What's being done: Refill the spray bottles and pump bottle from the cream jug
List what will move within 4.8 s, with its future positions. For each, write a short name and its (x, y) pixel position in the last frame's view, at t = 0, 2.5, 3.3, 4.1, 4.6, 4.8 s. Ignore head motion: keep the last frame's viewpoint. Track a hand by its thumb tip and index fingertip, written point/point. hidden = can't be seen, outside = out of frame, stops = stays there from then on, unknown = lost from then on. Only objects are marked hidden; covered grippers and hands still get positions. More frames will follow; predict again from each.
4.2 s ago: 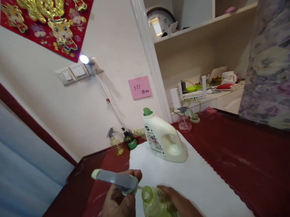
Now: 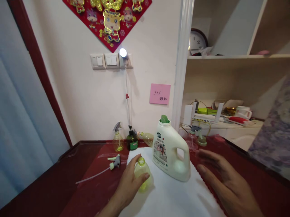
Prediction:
cream jug with green spout: (170, 151) hidden (196, 164) (195, 163) stops
left hand: (147, 174)/(141, 157) (146, 176)/(145, 162) stops

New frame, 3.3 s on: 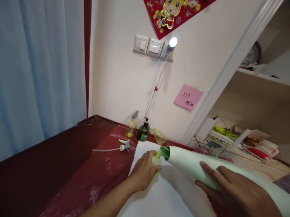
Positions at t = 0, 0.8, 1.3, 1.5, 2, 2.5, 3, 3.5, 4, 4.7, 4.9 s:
cream jug with green spout: (220, 177) (220, 175) (220, 174) (220, 174) (220, 173) (221, 173) (223, 173) (224, 173) (226, 173) stops
right hand: (208, 182)/(204, 166) (209, 180)/(204, 165) (210, 181)/(203, 164) (211, 181)/(204, 164) (212, 182)/(204, 165) (211, 180)/(204, 165) (217, 183)/(207, 165) (220, 186)/(209, 165) (226, 185)/(211, 166) stops

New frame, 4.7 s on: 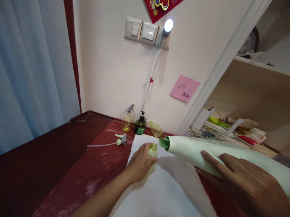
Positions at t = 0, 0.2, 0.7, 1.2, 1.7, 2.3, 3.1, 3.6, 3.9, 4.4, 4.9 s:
cream jug with green spout: (221, 161) (221, 161) (221, 161) (221, 161) (221, 161) (219, 164) (192, 146) (183, 143) (193, 148) stops
left hand: (154, 157)/(154, 147) (155, 157)/(154, 147) (154, 158)/(154, 147) (155, 157)/(154, 146) (155, 157)/(154, 146) (155, 157)/(153, 146) (156, 152)/(152, 143) (157, 151)/(151, 143) (156, 152)/(151, 141) (142, 157)/(141, 139) (121, 143)/(123, 141)
right hand: (218, 172)/(207, 156) (219, 172)/(207, 155) (219, 172)/(207, 156) (222, 173)/(205, 156) (219, 172)/(206, 156) (208, 170)/(203, 156) (201, 141)/(206, 136) (192, 141)/(196, 138) (180, 152)/(178, 143) (152, 151)/(148, 145) (153, 151)/(149, 144)

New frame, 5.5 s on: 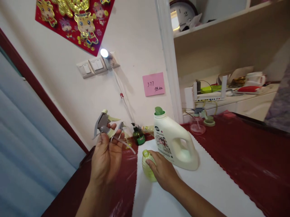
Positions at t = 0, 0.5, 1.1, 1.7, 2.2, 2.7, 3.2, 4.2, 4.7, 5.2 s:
gray trigger spray head with tube: (104, 124) (127, 131) (140, 145) (142, 144) (142, 145) (144, 147) (143, 152) (141, 148) stops
left hand: (105, 128)/(108, 126) (129, 135)/(131, 133) (144, 150)/(142, 145) (147, 151)/(145, 146) (146, 152)/(145, 145) (145, 152)/(144, 147) (144, 152)/(142, 146) (147, 151)/(146, 149) (145, 151)/(149, 147) (149, 152)/(149, 150)
right hand: (148, 159)/(146, 152) (147, 159)/(146, 152) (147, 158)/(146, 151) (147, 160)/(145, 151) (147, 167)/(145, 152) (147, 164)/(146, 151) (148, 164)/(145, 151) (148, 164)/(147, 151) (141, 148)/(143, 142) (142, 148)/(147, 152)

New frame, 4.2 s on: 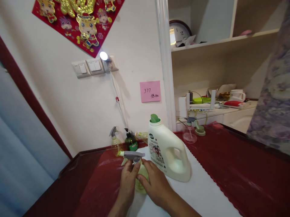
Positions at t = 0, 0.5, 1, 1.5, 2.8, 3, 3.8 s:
yellow-green ribbed spray bottle: (141, 179) (142, 181) (142, 186) (142, 185) (138, 184) (140, 184) (140, 178)
left hand: (140, 160)/(139, 158) (138, 161)/(142, 156) (142, 162)/(142, 159) (144, 161)/(142, 156) (138, 164)/(143, 157) (141, 165)/(142, 155) (133, 165)/(136, 159)
right hand: (140, 175)/(139, 160) (134, 157)/(136, 151) (135, 157)/(140, 161) (136, 158)/(139, 162) (136, 157)/(140, 163) (135, 157)/(139, 164) (139, 192)/(140, 162)

